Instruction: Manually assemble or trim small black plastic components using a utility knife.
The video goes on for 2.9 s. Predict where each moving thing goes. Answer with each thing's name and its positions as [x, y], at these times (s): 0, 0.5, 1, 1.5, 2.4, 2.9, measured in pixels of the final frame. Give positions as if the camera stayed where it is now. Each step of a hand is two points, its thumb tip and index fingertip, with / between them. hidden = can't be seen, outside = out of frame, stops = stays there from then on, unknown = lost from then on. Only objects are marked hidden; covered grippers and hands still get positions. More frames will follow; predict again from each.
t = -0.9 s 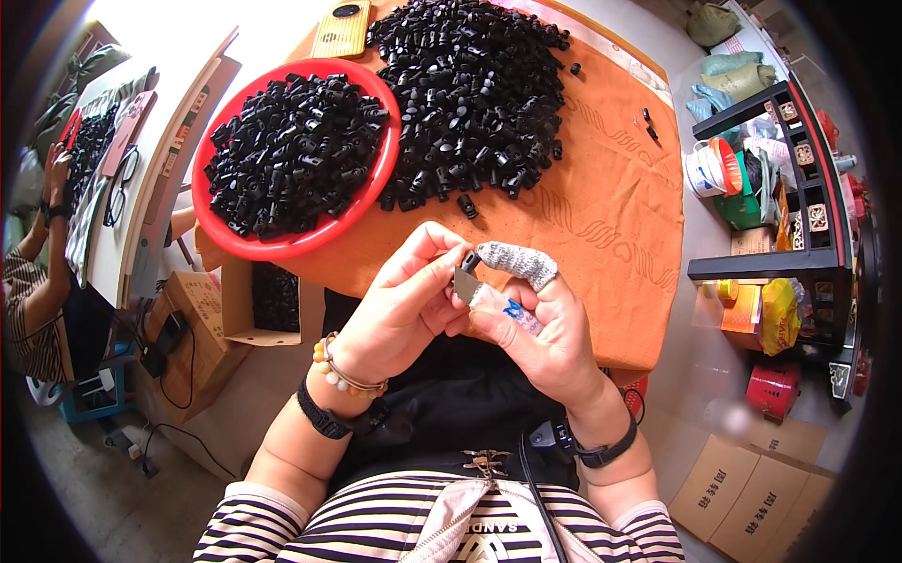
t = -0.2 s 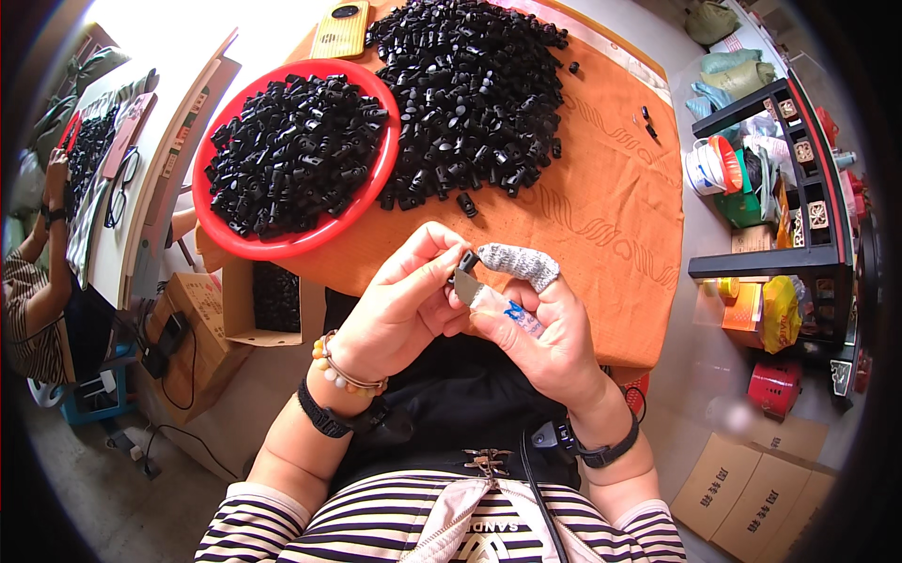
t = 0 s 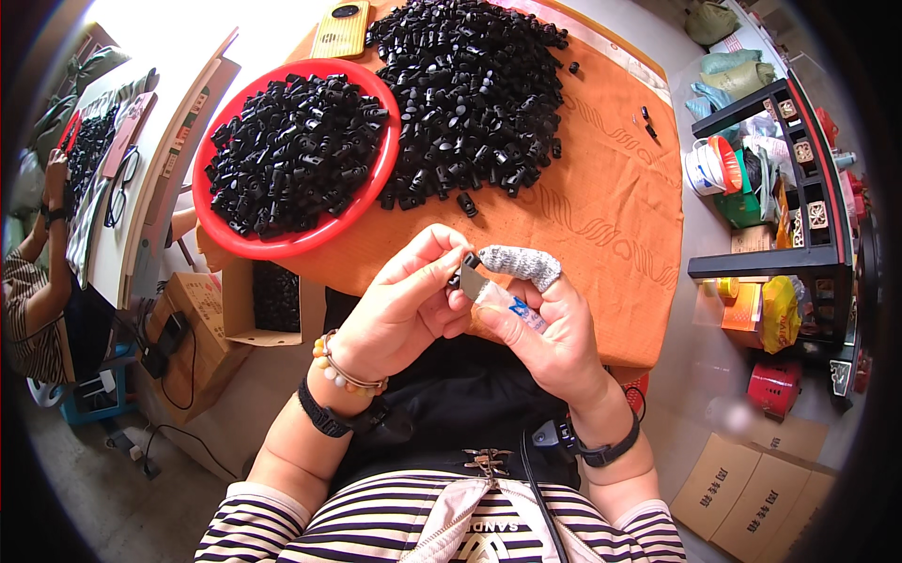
utility knife with taped handle: [498, 297] [506, 252] [500, 233] [491, 202] [497, 208] [499, 223]
small black plastic component: [467, 205] [467, 205] [467, 205] [467, 205] [473, 224] [476, 234]
left hand: [449, 249]/[463, 251] [460, 256]/[477, 255] [463, 259]/[482, 254] [285, 177]/[275, 145] [436, 241]/[443, 226] [448, 243]/[454, 231]
right hand: [488, 305]/[490, 255] [491, 270]/[515, 200] [482, 248]/[512, 178] [474, 217]/[519, 150] [485, 220]/[523, 156] [477, 240]/[505, 183]

